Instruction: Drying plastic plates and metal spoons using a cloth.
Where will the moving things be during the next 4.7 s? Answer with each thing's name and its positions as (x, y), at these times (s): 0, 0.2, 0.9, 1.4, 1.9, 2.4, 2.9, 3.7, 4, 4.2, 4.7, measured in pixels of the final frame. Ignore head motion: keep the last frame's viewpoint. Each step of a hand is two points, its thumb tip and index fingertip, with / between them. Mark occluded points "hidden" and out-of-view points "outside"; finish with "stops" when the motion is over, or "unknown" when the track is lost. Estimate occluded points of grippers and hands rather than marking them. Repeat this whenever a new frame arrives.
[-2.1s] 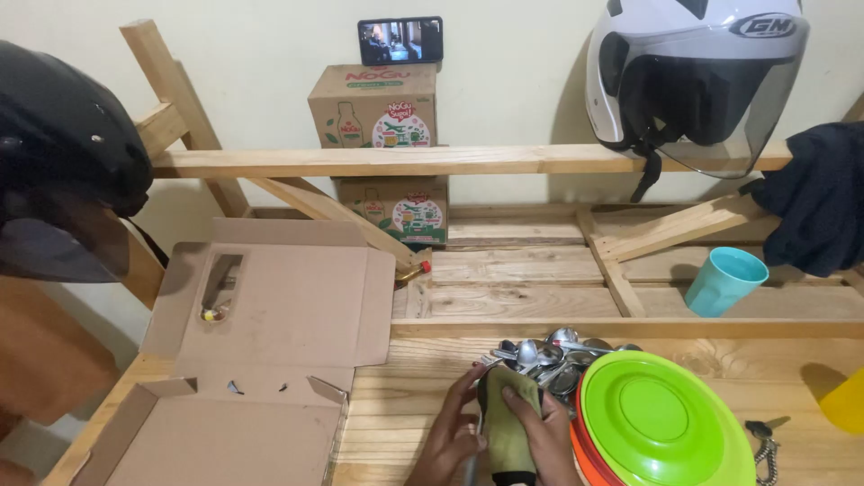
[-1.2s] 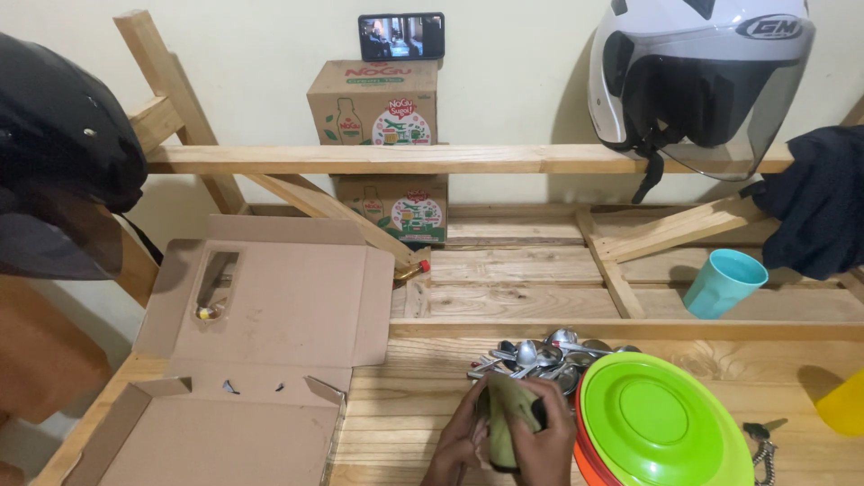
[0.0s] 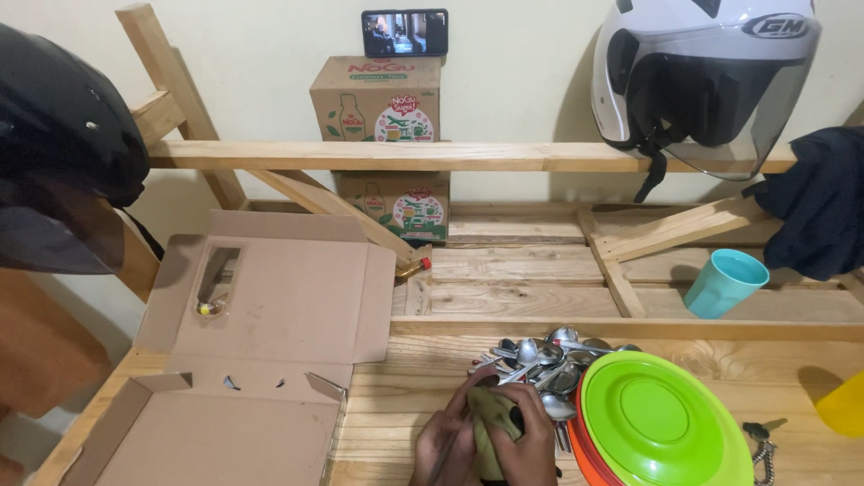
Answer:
olive green cloth: (491, 429) (466, 447) (444, 473) (470, 447) (474, 444) (529, 416) (505, 428) (553, 410) (559, 410) (560, 411) (577, 409)
metal spoon with red tip: (447, 452) (463, 401) (446, 385) (457, 388) (465, 390) (489, 443) (479, 423) (491, 393) (509, 407) stops
left hand: (456, 417)/(484, 379) (447, 392)/(477, 367) (428, 382)/(440, 350) (418, 387)/(458, 358) (452, 394)/(464, 360) (471, 466)/(507, 403) (483, 452)/(490, 385) (488, 412)/(480, 369) (476, 409)/(489, 387) (472, 417)/(489, 403) (478, 425)/(500, 413)
right hand: (494, 423)/(494, 394) (469, 453)/(466, 421) (439, 470)/(437, 451) (464, 441)/(467, 413) (487, 434)/(482, 403) (523, 393)/(529, 378) (506, 414)/(509, 390) (553, 386)/(565, 373) (560, 387)/(574, 374) (562, 388)/(578, 375) (582, 383)/(594, 372)

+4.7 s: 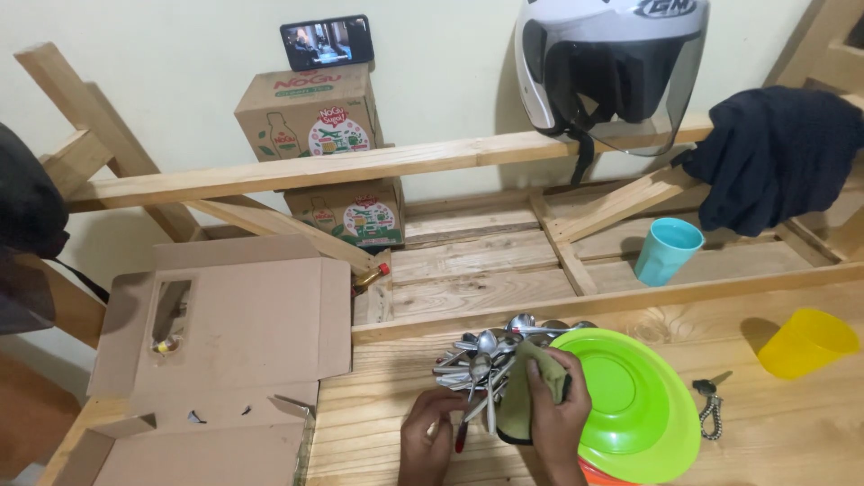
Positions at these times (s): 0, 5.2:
olive green cloth: (529, 392) (413, 421)
right hand: (532, 366)/(542, 354) (409, 424)/(413, 402)

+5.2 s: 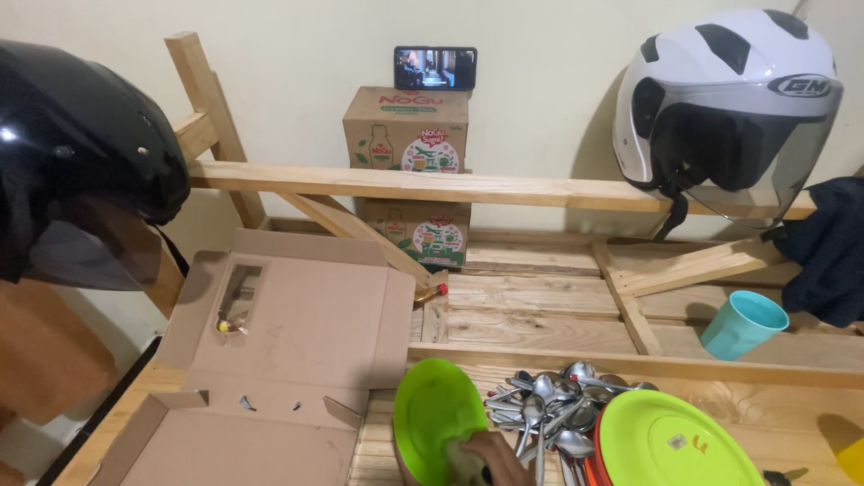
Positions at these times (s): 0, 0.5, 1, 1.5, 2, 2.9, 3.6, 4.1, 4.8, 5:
olive green cloth: (466, 460) (531, 452) (526, 443) (520, 448) (473, 469) (526, 455) (510, 459) (509, 457) (429, 471) outside
small bright green plate: hidden (466, 415) (479, 422) (501, 445) (489, 399) (478, 422) (459, 425) (450, 433) (305, 478) outside
right hand: (461, 462)/(468, 440) (502, 452)/(513, 431) (522, 431)/(542, 411) (525, 456)/(530, 418) (458, 480)/(456, 448) (524, 455)/(529, 424) (506, 430)/(512, 407) (507, 426)/(506, 405) (421, 432)/(409, 418) (376, 451)/(366, 438)

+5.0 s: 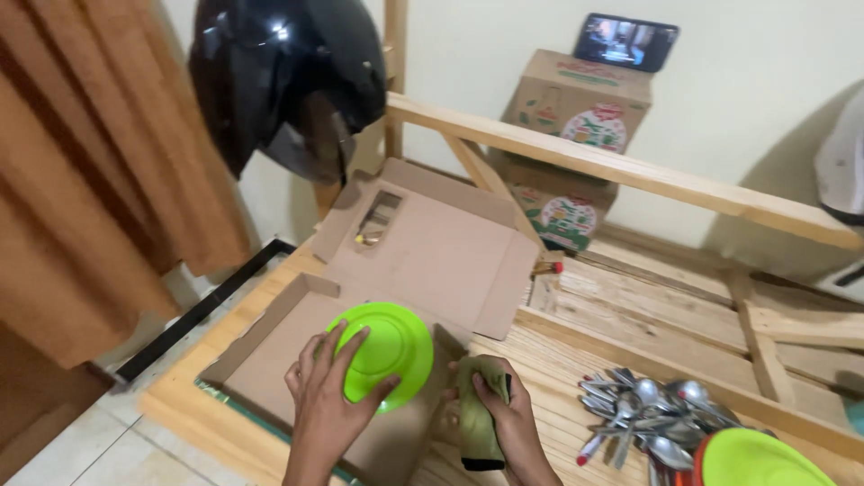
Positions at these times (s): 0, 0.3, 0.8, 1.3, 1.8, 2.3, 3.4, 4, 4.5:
olive green cloth: (482, 410) (454, 419) (434, 419) (458, 414) (505, 432) (621, 446) outside outside outside
small bright green plate: (381, 354) (319, 350) (299, 368) (321, 366) (340, 361) (362, 365) hidden hidden hidden
large lime green plate with sticker: (763, 463) (763, 463) (763, 463) (763, 463) (763, 463) (763, 463) (763, 463) outside outside
open flat cardboard box: (389, 300) (389, 300) (385, 313) (405, 313) (413, 308) (420, 305) stops
left hand: (395, 384)/(363, 332) (343, 369)/(309, 327) (325, 381)/(316, 357) (351, 375)/(335, 358) (363, 364)/(348, 349) (463, 374)/(489, 357) outside/(752, 473) outside outside/(838, 460)
right hand: (478, 375)/(469, 362) (445, 387)/(439, 368) (435, 436)/(421, 402) (458, 432)/(446, 396) (503, 428)/(497, 392) (621, 418)/(618, 396) outside outside outside

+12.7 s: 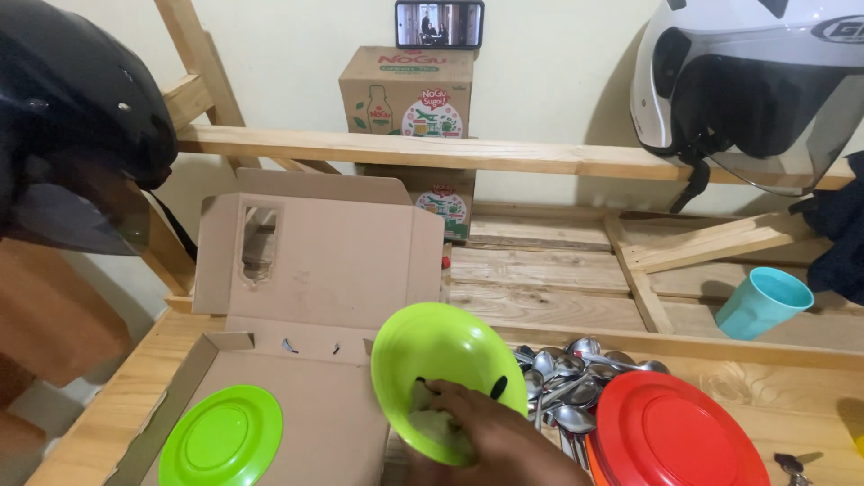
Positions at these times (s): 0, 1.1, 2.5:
olive green cloth: (432, 416) (583, 325) (506, 335)
large lime green plate with sticker: (447, 379) (496, 388) (476, 392)
left hand: (407, 461)/(441, 455) (405, 371)/(432, 353) (389, 381)/(431, 356)
right hand: (436, 474)/(429, 404) (554, 336)/(588, 295) (504, 345)/(501, 315)

